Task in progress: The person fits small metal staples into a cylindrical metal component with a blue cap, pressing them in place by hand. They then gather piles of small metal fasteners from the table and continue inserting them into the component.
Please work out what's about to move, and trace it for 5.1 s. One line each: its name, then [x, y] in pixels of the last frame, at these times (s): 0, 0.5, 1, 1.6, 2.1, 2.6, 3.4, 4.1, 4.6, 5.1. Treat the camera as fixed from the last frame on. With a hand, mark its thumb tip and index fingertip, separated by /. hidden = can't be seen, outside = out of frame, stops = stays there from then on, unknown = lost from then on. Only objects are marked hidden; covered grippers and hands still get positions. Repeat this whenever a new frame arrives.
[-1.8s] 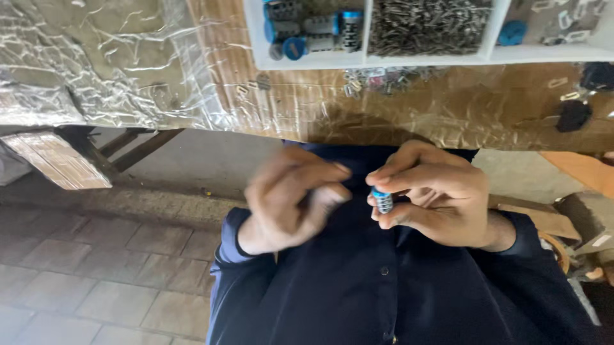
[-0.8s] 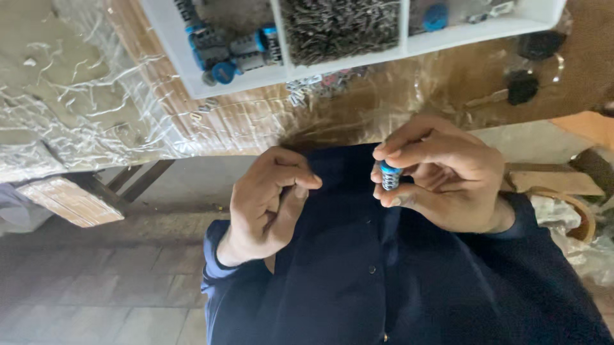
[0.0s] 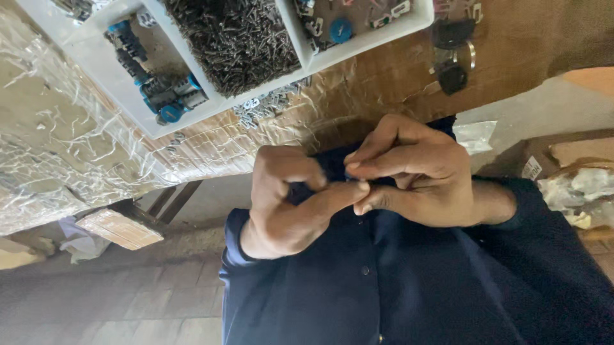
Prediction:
blue-capped metal lock cylinder: [357, 179] [449, 175] [377, 174] [455, 176] [410, 179] [352, 184] [341, 179] [346, 178] [366, 178] [365, 189]
small flat metal staple: hidden hidden hidden hidden hidden hidden [301, 208] [336, 186] hidden hidden
left hand: [349, 201]/[343, 195] [389, 123]/[375, 90] [375, 190]/[367, 181] [434, 112]/[412, 35] [347, 140]/[349, 139] [345, 203]/[340, 199] [296, 200]/[283, 201] [342, 191]/[332, 191] [326, 144]/[292, 112] [322, 154]/[290, 118]
right hand: [368, 205]/[357, 175] [441, 198]/[454, 162] [386, 187]/[376, 158] [455, 193]/[463, 157] [411, 201]/[412, 164] [360, 205]/[350, 177] [349, 195]/[338, 161] [356, 193]/[347, 164] [374, 197]/[366, 162] [371, 201]/[360, 171]

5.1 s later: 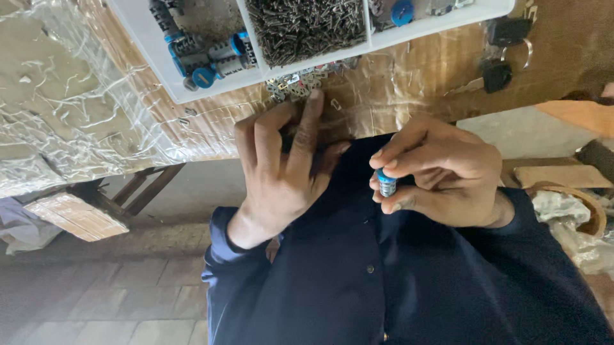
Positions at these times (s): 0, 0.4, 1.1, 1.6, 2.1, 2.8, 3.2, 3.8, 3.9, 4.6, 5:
blue-capped metal lock cylinder: [387, 183] [375, 177] [363, 204] [552, 147] [358, 183] [354, 196] [365, 190] [358, 227] [325, 217] hidden hidden
black-headed keys on a ring: [506, 54] [506, 54] [506, 54] [509, 58] [309, 215] [311, 213] [303, 231] [328, 259] [315, 259] hidden hidden
left hand: [337, 147]/[315, 105] [331, 156]/[324, 149] [368, 224]/[367, 186] [467, 95]/[479, 69] [321, 221]/[315, 203] [344, 204]/[333, 206] [344, 221]/[326, 225] [341, 272]/[350, 260] [313, 274]/[329, 265] outside [298, 8]/outside
right hand: [390, 196]/[385, 165] [380, 191]/[377, 158] [380, 228]/[367, 191] [554, 153]/[555, 128] [369, 177]/[356, 169] [364, 194]/[355, 184] [374, 187]/[365, 173] [359, 242]/[344, 217] [354, 256]/[323, 197] outside outside

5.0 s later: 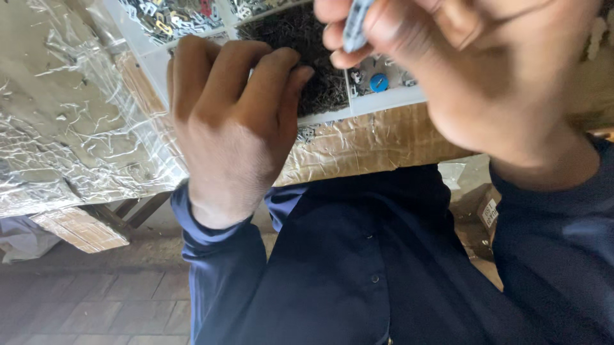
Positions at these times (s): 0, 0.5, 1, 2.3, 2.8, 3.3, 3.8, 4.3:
blue-capped metal lock cylinder: [357, 24] [332, 59] [327, 71] [326, 81] [325, 77] [325, 77] [323, 84] [338, 46]
left hand: [294, 80]/[281, 62] [318, 77]/[296, 68] [307, 86]/[279, 74] [292, 92]/[260, 85] [294, 98]/[252, 96] [300, 100]/[259, 95] [306, 108]/[268, 108] [306, 63]/[286, 55]
right hand: [366, 67]/[365, 12] [348, 83]/[340, 28] [342, 85]/[340, 40] [340, 93]/[337, 52] [341, 90]/[336, 50] [344, 91]/[338, 52] [334, 98]/[328, 69] [354, 82]/[350, 44]

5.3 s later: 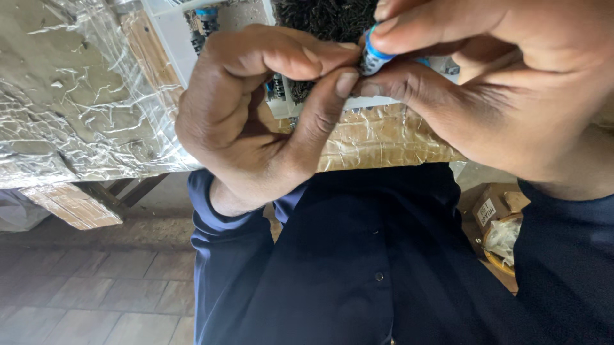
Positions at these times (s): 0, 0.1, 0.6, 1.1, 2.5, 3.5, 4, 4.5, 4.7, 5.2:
blue-capped metal lock cylinder: [375, 53] [378, 52] [379, 56] [365, 88] [386, 22] [439, 188] [526, 175] [551, 136] [564, 143] [466, 202]
black-headed keys on a ring: hidden hidden hidden hidden hidden hidden hidden [541, 134] [535, 121] [535, 121]
left hand: [341, 73]/[301, 55] [338, 73]/[297, 52] [340, 78]/[306, 63] [352, 97]/[313, 71] [343, 53]/[338, 46] unknown
right hand: [383, 79]/[388, 33] [388, 82]/[397, 30] [381, 83]/[394, 32] [374, 96]/[393, 71] [379, 33]/outside [428, 201]/[449, 181] [502, 192]/[546, 171] [527, 153]/[604, 124] [526, 159]/[602, 126] [455, 213]/[481, 177]

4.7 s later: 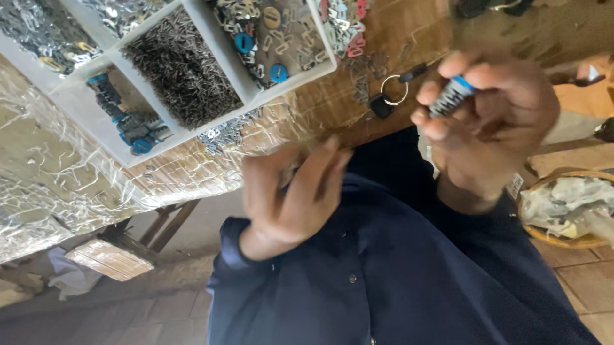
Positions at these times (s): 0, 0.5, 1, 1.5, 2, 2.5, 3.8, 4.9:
blue-capped metal lock cylinder: [450, 98] [379, 176] [333, 194] [331, 197] [326, 187] [305, 196] [315, 198] [331, 191]
left hand: [334, 149]/[328, 145] [274, 175]/[273, 165] [295, 165]/[263, 134] [300, 166]/[285, 141] [284, 181]/[279, 171] [292, 214]/[282, 210] [306, 199]/[303, 204] [328, 194]/[314, 184]
right hand: [428, 122]/[471, 72] [376, 189]/[381, 150] [334, 214]/[329, 186] [333, 213]/[327, 184] [329, 206]/[325, 172] [317, 214]/[306, 188] [323, 219]/[313, 192] [330, 202]/[339, 189]

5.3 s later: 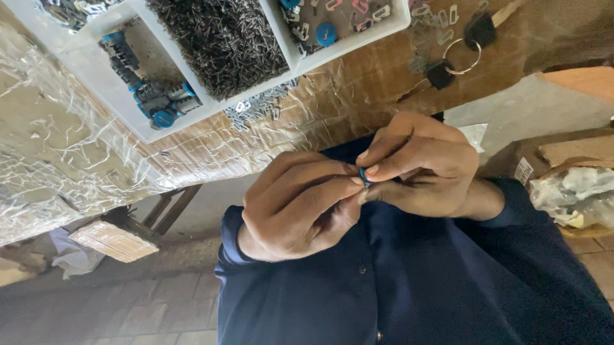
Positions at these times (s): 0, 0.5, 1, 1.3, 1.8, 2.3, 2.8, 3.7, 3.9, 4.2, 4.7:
blue-capped metal lock cylinder: [365, 177] [360, 193] [466, 169] [451, 174] [364, 179] [331, 193] [352, 182] [345, 173] [331, 185] [303, 193] [321, 192]
left hand: [363, 183]/[352, 178] [360, 197]/[336, 192] [403, 101]/[395, 52] [374, 136]/[373, 107] [351, 190]/[346, 188] [328, 205]/[319, 199] [327, 170]/[302, 148] [337, 189]/[328, 182] [319, 200]/[311, 194] [275, 207]/[265, 210] [314, 210]/[300, 204]
right hand: [363, 195]/[371, 170] [371, 206]/[368, 180] [456, 191]/[482, 149] [441, 193]/[460, 156] [374, 190]/[364, 160] [342, 207]/[327, 181] [360, 200]/[347, 168] [351, 190]/[345, 164] [338, 199]/[325, 173] [315, 204]/[295, 178] [333, 211]/[315, 183]

